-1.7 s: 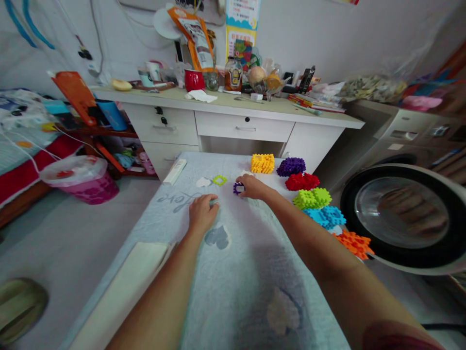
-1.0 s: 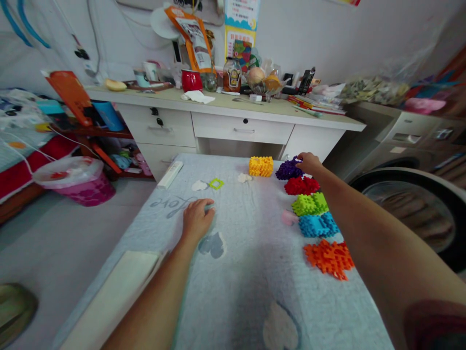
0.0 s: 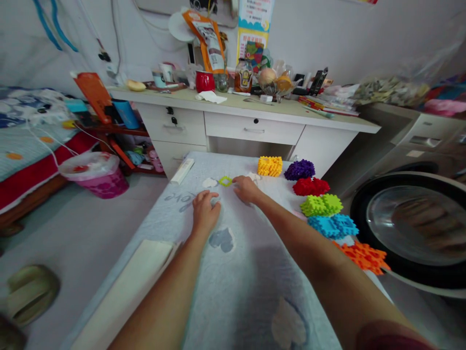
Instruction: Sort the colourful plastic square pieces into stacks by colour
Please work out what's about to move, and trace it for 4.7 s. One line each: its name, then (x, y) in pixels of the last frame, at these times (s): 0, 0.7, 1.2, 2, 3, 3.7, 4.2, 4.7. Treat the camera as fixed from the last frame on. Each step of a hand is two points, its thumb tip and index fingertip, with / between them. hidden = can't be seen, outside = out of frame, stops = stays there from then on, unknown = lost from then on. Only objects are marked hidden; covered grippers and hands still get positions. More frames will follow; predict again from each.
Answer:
lime green square frame piece: (226, 181) (241, 192) (322, 193) hidden hidden hidden hidden hidden
folded cream cloth: (127, 290) (127, 290) (127, 290) (127, 290) (127, 290) (142, 289) (144, 292) (134, 293)
left hand: (217, 202)/(218, 196) (217, 203)/(218, 195) (218, 204)/(220, 197) (221, 208)/(223, 201) (222, 229)/(221, 219) (154, 281)/(148, 262) (154, 283)/(145, 258) (110, 270)/(123, 258)
right hand: (236, 189)/(232, 183) (243, 196)/(240, 184) (323, 202)/(316, 188) (307, 225)/(297, 210) (251, 247)/(247, 237) (189, 278)/(162, 264) (185, 288)/(171, 281) (186, 288)/(171, 279)

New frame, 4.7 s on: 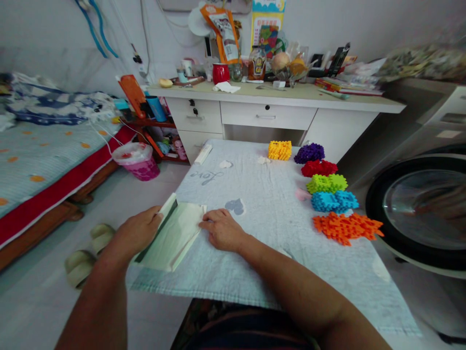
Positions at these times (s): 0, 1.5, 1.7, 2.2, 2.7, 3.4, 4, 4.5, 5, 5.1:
folded cream cloth: (173, 235) (173, 235) (173, 236) (173, 236) (173, 235) (169, 240) (169, 239) (163, 247) stops
smartphone: (162, 224) (163, 215) (163, 214) (163, 214) (165, 213) (161, 215) (165, 214) (162, 219) stops
left hand: (160, 213)/(166, 210) (161, 215)/(152, 204) (161, 217)/(155, 203) (164, 217)/(154, 201) (161, 214)/(151, 203) (151, 213)/(150, 207) stops
right hand: (208, 234)/(198, 227) (209, 234)/(197, 226) (209, 234)/(197, 226) (209, 234)/(198, 226) (203, 229)/(197, 224) (175, 201)/(165, 198) (192, 212)/(182, 208) (177, 240)/(163, 241) (175, 240)/(166, 239) (177, 239)/(169, 237)

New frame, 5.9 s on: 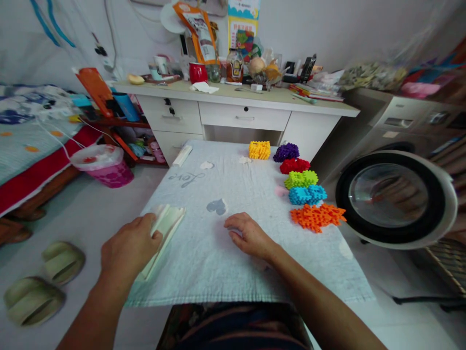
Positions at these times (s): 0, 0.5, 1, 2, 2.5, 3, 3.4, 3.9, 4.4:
folded cream cloth: (162, 236) (159, 232) (147, 241) stops
stack of orange square pieces: (317, 216) (317, 216) (312, 217) (306, 220) (258, 196) (247, 192) stops
orange square piece: hidden hidden hidden hidden (311, 217) (308, 215) (288, 211) (283, 212) hidden
orange square frame piece: hidden hidden hidden hidden hidden (279, 211) (278, 210) (273, 208) (258, 201)
left hand: (158, 228)/(154, 221) (167, 231)/(167, 220) (214, 230)/(212, 217) (300, 239)/(296, 205) (261, 209)/(249, 183) (239, 194)/(228, 173) (256, 209)/(258, 190) (246, 187)/(248, 183) (228, 185)/(227, 171)
right hand: (233, 235)/(223, 230) (252, 217)/(244, 211) (332, 205)/(346, 198) (306, 210)/(309, 205) (261, 196)/(263, 184) (306, 218)/(307, 214) (290, 218)/(285, 211) (283, 218)/(282, 211) (285, 188)/(285, 181)

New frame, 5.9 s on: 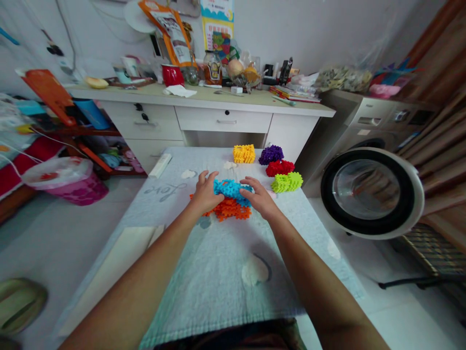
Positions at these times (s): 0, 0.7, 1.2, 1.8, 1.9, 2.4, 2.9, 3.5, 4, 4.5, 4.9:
stack of orange square pieces: (227, 208) (233, 206) (221, 201) (221, 201) (221, 201) (221, 201) (221, 201) (226, 211) (234, 217) (231, 218) (228, 219)
stack of blue square pieces: (232, 191) (237, 187) (199, 188) stops
stack of lime green square pieces: (287, 182) (284, 182) (270, 198) (271, 199) (271, 199) (268, 201) (239, 187) (234, 190) (235, 190) (235, 190) (235, 198)
stack of red square pieces: (280, 168) (280, 168) (280, 168) (280, 168) (280, 168) (280, 168) (280, 168) (277, 169) (268, 175) (260, 185) (252, 186)
left hand: (220, 196)/(218, 174) (230, 186)/(223, 175) (257, 212)/(254, 191) (272, 224)/(269, 196) (273, 224)/(269, 195) (272, 219)/(266, 191) (232, 197)/(231, 173) (227, 221)/(224, 199) (232, 215)/(227, 208) (237, 210)/(228, 193) (235, 212)/(226, 192)
right hand: (240, 190)/(239, 183) (287, 174)/(290, 175) unknown

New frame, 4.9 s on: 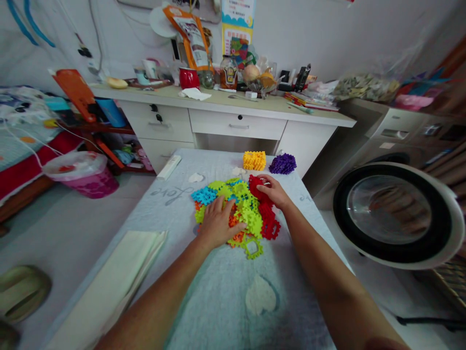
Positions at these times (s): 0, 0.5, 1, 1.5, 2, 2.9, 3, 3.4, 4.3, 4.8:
stack of orange square pieces: (234, 231) (221, 229) stops
stack of lime green square pieces: (244, 210) (253, 229) stops
stack of red square pieces: (262, 197) (224, 202) (232, 199) (228, 198) (232, 199) (247, 201) stops
stack of purple square pieces: (282, 164) (282, 164) (282, 164) (282, 164) (282, 164) (282, 164) (281, 165) (276, 182) (269, 191) (231, 201)
left hand: (242, 224)/(234, 201) (227, 223)/(206, 187) (235, 218)/(236, 199) (218, 214)/(212, 202) (209, 195)/(206, 190) (213, 203)/(208, 190) (213, 202)/(208, 190) (214, 202)/(208, 190) (213, 201)/(208, 190) (208, 198)/(206, 189)
right hand: (256, 187)/(256, 179) (221, 211)/(213, 197) (260, 242)/(255, 204) (255, 201)/(255, 188) (244, 209)/(242, 202) (287, 153)/(287, 157) (282, 159)/(283, 159) (286, 170)/(283, 171) (262, 185)/(258, 183) (231, 197)/(225, 187)

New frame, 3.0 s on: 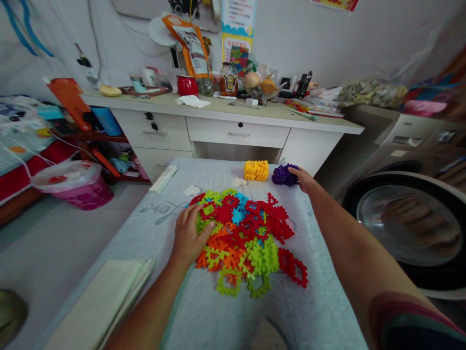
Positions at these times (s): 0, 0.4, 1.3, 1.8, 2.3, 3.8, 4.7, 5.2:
stack of red square pieces: (250, 220) (250, 220) (250, 220) (250, 220) (250, 220) (217, 236) (220, 231) hidden
stack of purple square pieces: (285, 175) (281, 196) (274, 206) (232, 223) (253, 217) (242, 222) (244, 221) (271, 217)
left hand: (210, 222)/(205, 207) (211, 221)/(205, 207) (211, 220)/(206, 207) (205, 218)/(202, 205) (212, 222)/(204, 205) (202, 216)/(201, 211) (218, 252)/(211, 214) (253, 226)/(253, 197)
right hand: (287, 169)/(287, 168) (292, 182)/(289, 183) (266, 200)/(262, 197) (231, 220)/(224, 206) (279, 218)/(287, 205) (246, 213)/(243, 201) (254, 224)/(250, 217) (267, 236)/(265, 213)

